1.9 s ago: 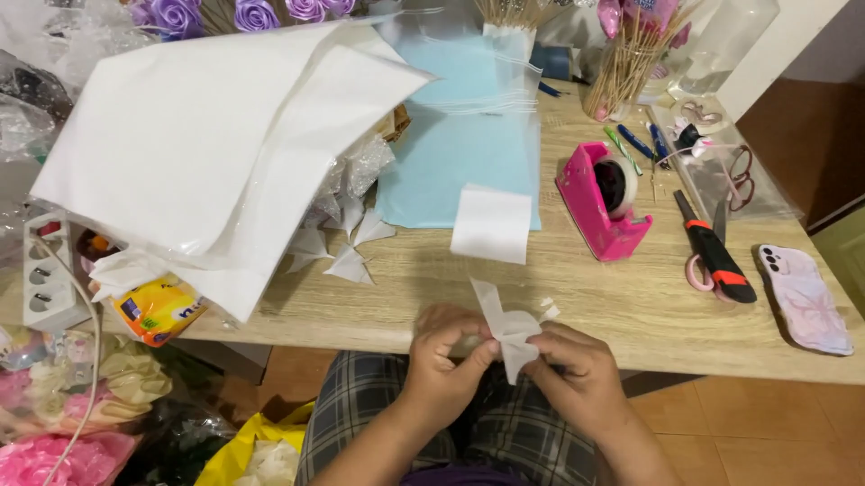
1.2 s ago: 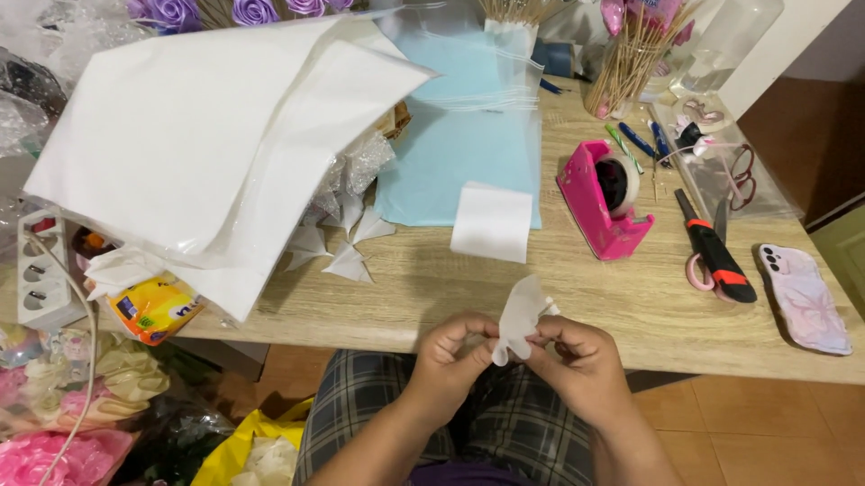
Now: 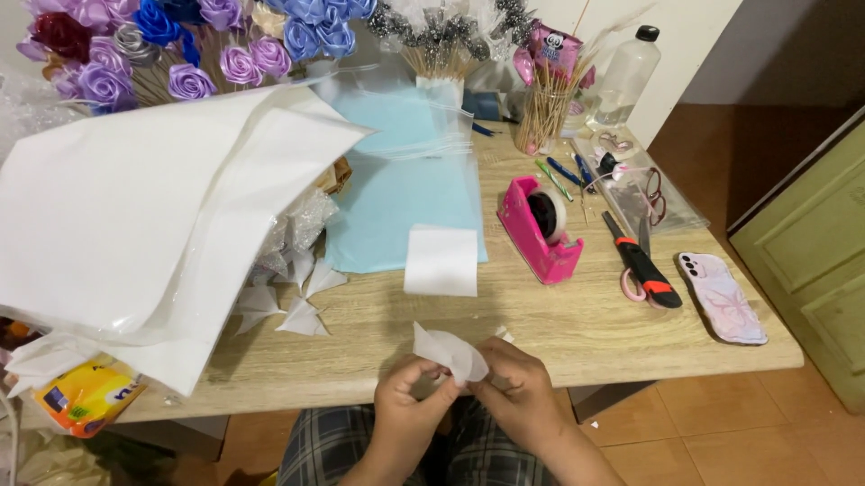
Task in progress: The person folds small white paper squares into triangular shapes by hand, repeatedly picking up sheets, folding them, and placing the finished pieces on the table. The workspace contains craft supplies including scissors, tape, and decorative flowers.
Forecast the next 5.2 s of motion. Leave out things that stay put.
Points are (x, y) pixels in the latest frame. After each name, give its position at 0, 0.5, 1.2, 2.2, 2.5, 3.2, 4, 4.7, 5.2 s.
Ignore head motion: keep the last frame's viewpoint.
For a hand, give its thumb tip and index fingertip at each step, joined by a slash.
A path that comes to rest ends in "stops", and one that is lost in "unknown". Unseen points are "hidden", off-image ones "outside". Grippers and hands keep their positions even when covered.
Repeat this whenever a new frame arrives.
folded white paper piece: (451, 355) (443, 361) (450, 383) (490, 427) (484, 423) (478, 422) (487, 422) (342, 296) (305, 291)
left hand: (460, 377)/(450, 377) (448, 371)/(452, 373) (455, 384)/(460, 377) (505, 447)/(516, 400) (490, 456)/(499, 392) (485, 467)/(498, 417) (492, 449)/(483, 439) (339, 327)/(339, 315) (291, 327)/(289, 297)
right hand: (463, 377)/(458, 370) (466, 374)/(459, 365) (462, 383)/(458, 373) (466, 425)/(485, 329) (471, 426)/(477, 325) (489, 400)/(481, 320) (475, 423)/(483, 407) (453, 354)/(455, 306) (454, 303)/(450, 294)

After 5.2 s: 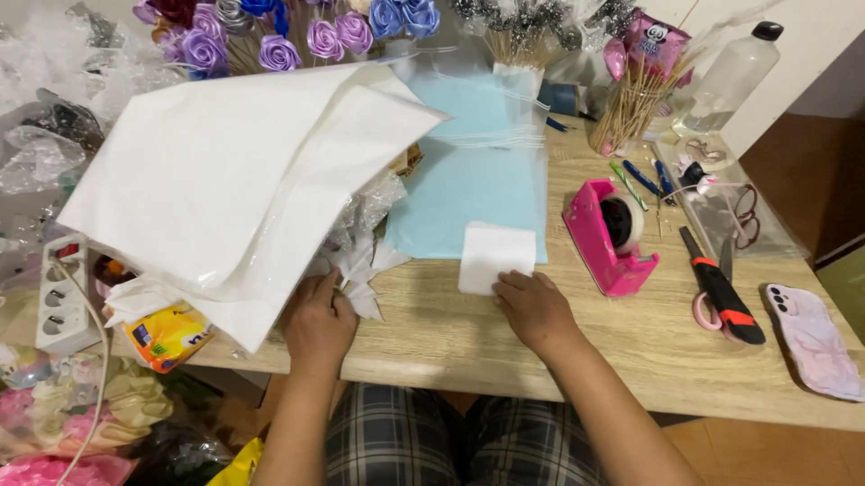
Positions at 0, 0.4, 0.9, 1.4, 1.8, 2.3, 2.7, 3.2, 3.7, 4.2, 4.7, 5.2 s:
thin white paper square: (497, 259) (503, 265) (521, 257) (519, 286) (629, 296) (537, 334) (525, 368) (539, 359) (539, 361) (544, 349) stops
left hand: (337, 298)/(338, 269) (332, 297)/(335, 274) (392, 333)/(403, 316) (502, 328)/(481, 259) (498, 335)/(486, 266) (470, 304)/(529, 306) (471, 320)/(512, 305) (484, 333)/(533, 333) (511, 357)/(519, 344) (504, 345)/(515, 329) (506, 353)/(510, 335) (506, 354)/(503, 333)
right hand: (500, 298)/(496, 288) (512, 301)/(505, 292) (551, 275)/(552, 269) (532, 316)/(530, 308) (644, 334)/(646, 334) (507, 399)/(518, 373) (526, 403)/(522, 400) (546, 364)/(557, 364) (547, 362)/(580, 316) (525, 365)/(525, 347) (526, 362)/(527, 356) (533, 357)/(545, 366)

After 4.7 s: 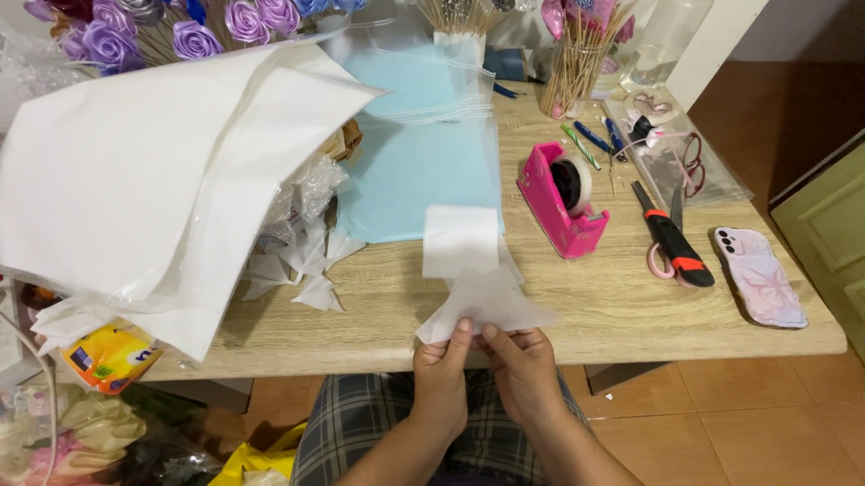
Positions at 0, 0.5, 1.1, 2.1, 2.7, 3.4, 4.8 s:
thin white paper square: (484, 308) (481, 309) (494, 305) (472, 314) (479, 318) (487, 326) (526, 275)
left hand: (467, 321)/(471, 304) (467, 323)/(464, 303) (489, 332)/(482, 309) (479, 331)/(455, 301) (485, 339)/(478, 301) (486, 346)/(486, 345) (531, 294)/(529, 297)
right hand: (488, 328)/(489, 322) (496, 322)/(508, 329) (501, 322)/(515, 306) (492, 341)/(486, 330) (496, 339)/(494, 335) (497, 347)/(493, 336) (610, 194)/(607, 201)

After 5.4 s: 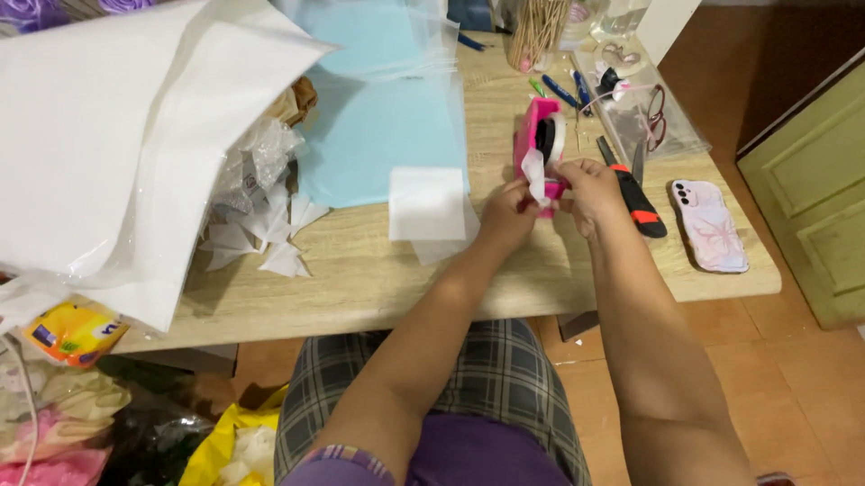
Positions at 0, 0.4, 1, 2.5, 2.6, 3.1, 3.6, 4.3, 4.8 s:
thin white paper square: (535, 174) (528, 176) (530, 182) (520, 236) (514, 235) (527, 238) (517, 236) (517, 239) (517, 274)
pink tape dispenser: (539, 151) (548, 145) (550, 152) (564, 155) stops
left hand: (543, 206)/(542, 198) (546, 202)/(542, 203) (544, 203)/(546, 198) (509, 273)/(509, 278) (509, 271)/(508, 275) (503, 255)/(508, 267) (505, 262)/(504, 258) (504, 267)/(502, 267) (503, 279)/(503, 283)
right hand: (552, 164)/(558, 170) (551, 181)/(557, 188) (560, 191)/(557, 208) (525, 271)/(532, 284) (526, 269)/(534, 282) (521, 254)/(530, 234) (513, 261)/(525, 260) (512, 269)/(515, 259) (509, 285)/(515, 272)

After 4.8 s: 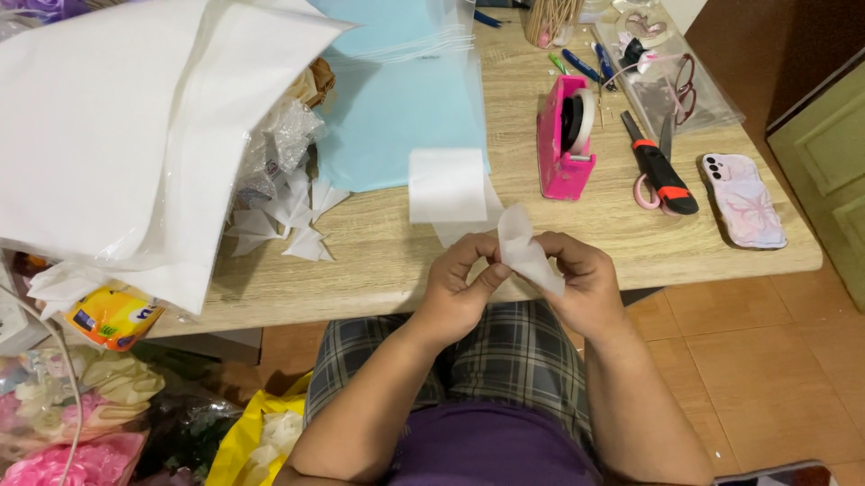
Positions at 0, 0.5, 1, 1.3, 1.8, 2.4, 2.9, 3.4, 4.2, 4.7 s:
thin white paper square: (524, 252) (517, 263) (516, 233) (517, 243) (519, 259) (508, 257) (504, 277) (513, 282) (502, 279) (505, 271)
left hand: (511, 258)/(510, 262) (513, 271)/(502, 262) (501, 260)/(500, 261) (494, 260)/(494, 264) (505, 280)/(500, 285) (499, 271)/(507, 273) (495, 276)/(483, 283) (500, 295)/(489, 299) (489, 281)/(483, 284) (482, 274)/(483, 280)
right hand: (517, 264)/(522, 251) (514, 277)/(516, 269) (515, 264)/(519, 263) (511, 277)/(513, 263) (504, 287)/(515, 275) (499, 278)/(506, 266) (498, 286)/(500, 282) (503, 293)/(499, 284) (492, 279)/(486, 279) (496, 271)/(498, 274)

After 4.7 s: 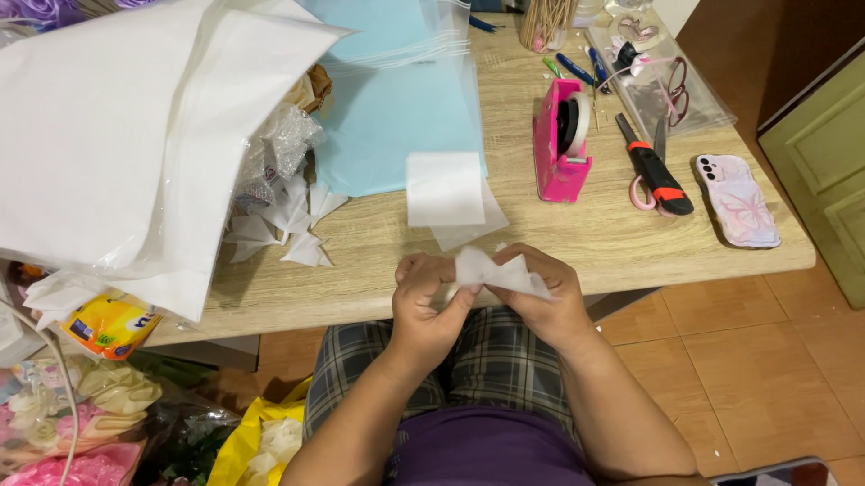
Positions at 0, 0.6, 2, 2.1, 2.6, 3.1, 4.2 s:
thin white paper square: (497, 274) (493, 274) (509, 268) (510, 267) (496, 270) (484, 289) (471, 284)
left hand: (474, 278)/(476, 284) (478, 279)/(472, 274) (507, 314)/(491, 287) (509, 325)/(494, 297) (514, 343)/(489, 320) (504, 363)/(503, 313) (470, 319)/(484, 316)
right hand: (489, 275)/(490, 277) (487, 282)/(491, 266) (483, 290)/(500, 249) (482, 293)/(503, 235) (475, 317)/(535, 187) (481, 320)/(554, 185) (468, 340)/(534, 205)

